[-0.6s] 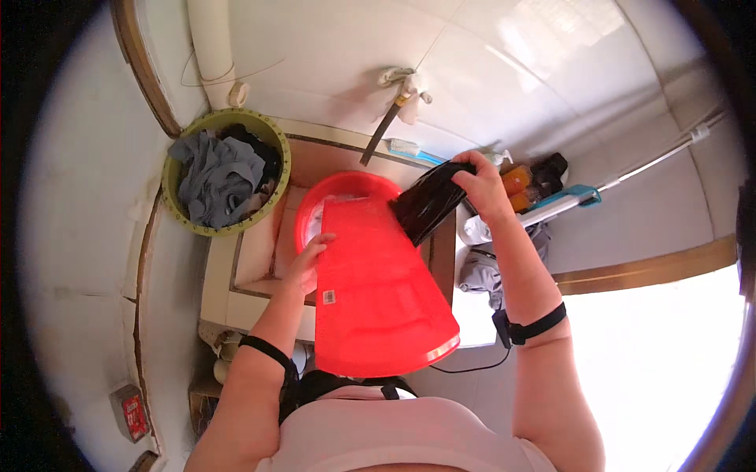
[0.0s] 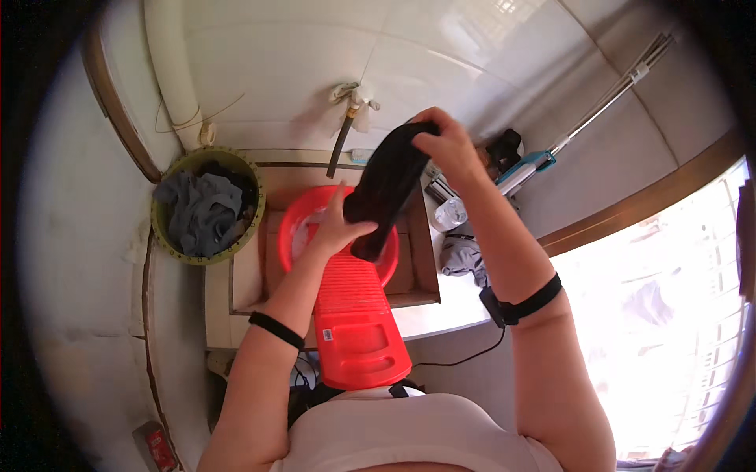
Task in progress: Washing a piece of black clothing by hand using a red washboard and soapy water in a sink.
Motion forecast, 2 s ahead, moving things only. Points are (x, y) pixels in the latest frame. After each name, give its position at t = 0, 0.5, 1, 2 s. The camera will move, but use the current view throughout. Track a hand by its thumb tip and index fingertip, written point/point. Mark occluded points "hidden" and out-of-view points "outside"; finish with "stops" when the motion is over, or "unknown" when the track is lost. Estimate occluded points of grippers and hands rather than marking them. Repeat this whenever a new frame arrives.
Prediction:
black garment: (386, 185) (339, 193) (339, 239) (339, 223)
left hand: (373, 228)/(342, 183) (355, 177)/(346, 173) (324, 202)/(337, 204) (298, 175)/(328, 177)
right hand: (414, 140)/(411, 127) (374, 207)/(347, 233) (365, 225)/(352, 226) (377, 216)/(332, 230)

